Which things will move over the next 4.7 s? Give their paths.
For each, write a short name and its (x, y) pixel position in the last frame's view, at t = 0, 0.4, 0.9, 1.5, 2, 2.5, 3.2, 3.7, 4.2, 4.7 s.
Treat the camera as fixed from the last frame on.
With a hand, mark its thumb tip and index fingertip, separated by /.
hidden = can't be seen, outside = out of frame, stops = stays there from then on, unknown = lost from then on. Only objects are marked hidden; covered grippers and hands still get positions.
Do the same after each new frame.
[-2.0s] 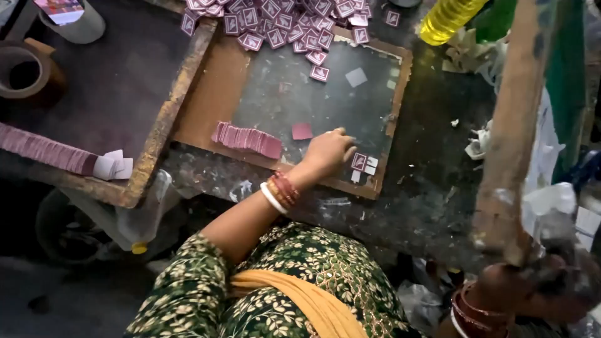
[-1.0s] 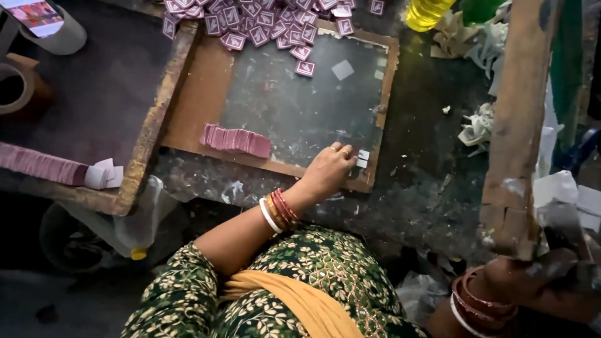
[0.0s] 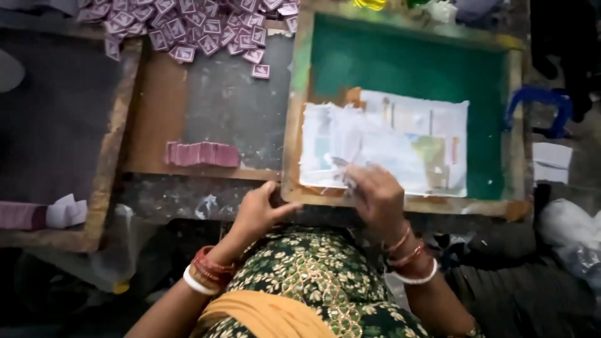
wooden printing screen with green mesh: (406, 113) (400, 118) (391, 121) (388, 126) (445, 90) (457, 93) (472, 97) (470, 106) (403, 110) (390, 123)
small ink-covered squeegee: (346, 173) (419, 185) (317, 163) (325, 185) (465, 183) (480, 182) (498, 182) (499, 184) (361, 190) (310, 151)
short fanned row of pink labels: (202, 154) (202, 154) (202, 154) (202, 154) (202, 154) (198, 159) (215, 141) (219, 138) stops
small pink square label: hidden hidden hidden hidden hidden hidden (266, 144) (312, 154) hidden hidden
left hand: (299, 200)/(279, 198) (287, 208)/(275, 197) (287, 208)/(275, 196) (290, 214)/(278, 205) (308, 141)/(303, 139) (213, 150)/(194, 134) (267, 154)/(268, 147) (309, 173)/(313, 164) (302, 214)/(302, 211) (283, 213)/(270, 205)
right hand: (352, 182)/(351, 171) (419, 190)/(421, 183) (322, 168)/(323, 157) (332, 209)/(327, 195) (471, 212)/(486, 201) unknown

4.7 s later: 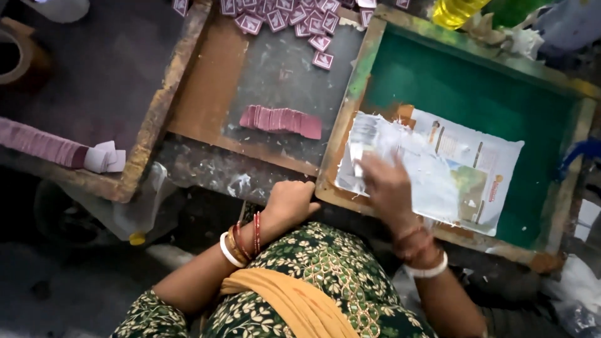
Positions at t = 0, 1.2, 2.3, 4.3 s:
wooden printing screen with green mesh: (457, 141) (564, 143) (547, 135) hidden
small ink-covered squeegee: (362, 152) (578, 231) (558, 217) hidden
left hand: (317, 207)/(305, 197) (315, 143)/(312, 139) (358, 171)/(362, 167) (320, 144)/(315, 138)
right hand: (366, 174)/(358, 159) (562, 273)/(577, 273) (562, 274)/(554, 270) unknown

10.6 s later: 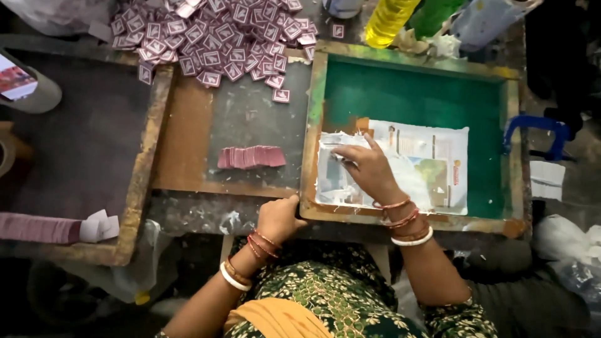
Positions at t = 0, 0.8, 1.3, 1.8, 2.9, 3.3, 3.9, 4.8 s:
wooden printing screen with green mesh: (415, 139) (474, 98) (520, 84) hidden (424, 110) (409, 145) (457, 117) (483, 110)
small ink-covered squeegee: (340, 152) (512, 188) hidden hidden (380, 193) (331, 149) (464, 190) (517, 198)
left hand: (306, 221)/(292, 209) (317, 162)/(314, 162) (284, 150)/(276, 144) (303, 175)/(303, 169) (319, 204)/(317, 206) (301, 221)/(290, 212) (327, 196)/(331, 185) (274, 172)/(271, 169)
right hand: (341, 163)/(333, 152) (453, 214)/(462, 206) (500, 187)/(515, 179) unknown

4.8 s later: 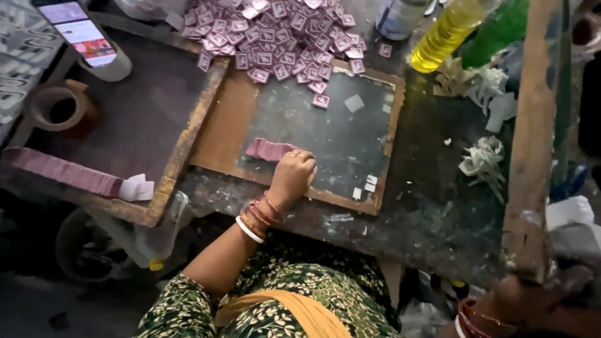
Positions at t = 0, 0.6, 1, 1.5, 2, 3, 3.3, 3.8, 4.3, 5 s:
wooden printing screen with green mesh: (545, 136) (524, 152) (533, 144) (469, 141) (536, 133) (460, 149) (455, 157) (457, 155) (492, 139) (532, 125)
small ink-covered squeegee: (573, 230) (567, 224) (564, 220) (434, 195) (559, 221) (399, 197) (393, 202) (373, 156) (459, 207) (560, 215)
left hand: (316, 168)/(312, 165) (348, 188)/(351, 182) (357, 185)/(361, 182) (352, 206)/(356, 201) (376, 201)/(383, 194) (345, 199)/(337, 201) (336, 216)/(322, 201) (339, 219)/(325, 200) (368, 223)/(366, 209) (318, 139)/(311, 130)
right hand: (568, 280)/(592, 277) (536, 260)/(548, 257) (548, 260)/(560, 256) (447, 218)/(452, 210) (547, 256)/(547, 252) (412, 212)/(412, 198) (398, 212)/(398, 203) (378, 173)/(372, 163) (428, 224)/(432, 216) (558, 259)/(576, 258)

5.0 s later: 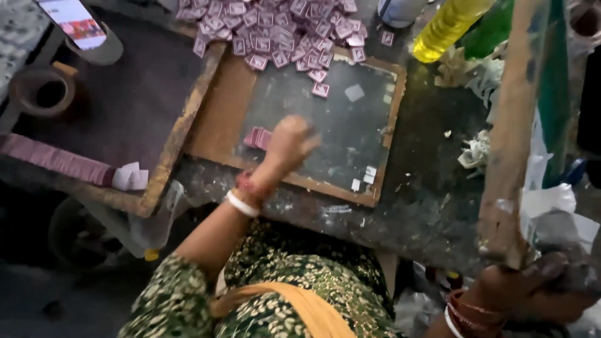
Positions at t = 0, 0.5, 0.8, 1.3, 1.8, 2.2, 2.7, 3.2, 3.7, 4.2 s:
wooden printing screen with green mesh: (526, 127) (535, 121) (548, 139) (534, 135) (446, 157) (446, 157) (513, 132) (531, 134) (524, 126) (522, 130)
small ink-covered squeegee: (551, 218) (554, 217) (577, 223) (553, 209) (379, 168) (360, 196) (522, 212) (553, 212) (545, 208) (542, 208)
left hand: (313, 137)/(306, 127) (334, 177)/(338, 170) (358, 181)/(364, 173) (359, 185)/(364, 183) (328, 217)/(315, 202) (324, 216)/(313, 203) (354, 162)/(352, 159) (314, 143)/(308, 135) (332, 159)/(331, 157) (362, 181)/(364, 176)
right hand: (548, 262)/(565, 261) (561, 260)/(566, 265) (577, 266)/(591, 259) (556, 249)/(562, 240) (378, 175)/(376, 167) (365, 216)/(356, 201) (510, 232)/(523, 228) (559, 247)/(571, 246) (552, 240)/(571, 235) (553, 241)/(564, 237)

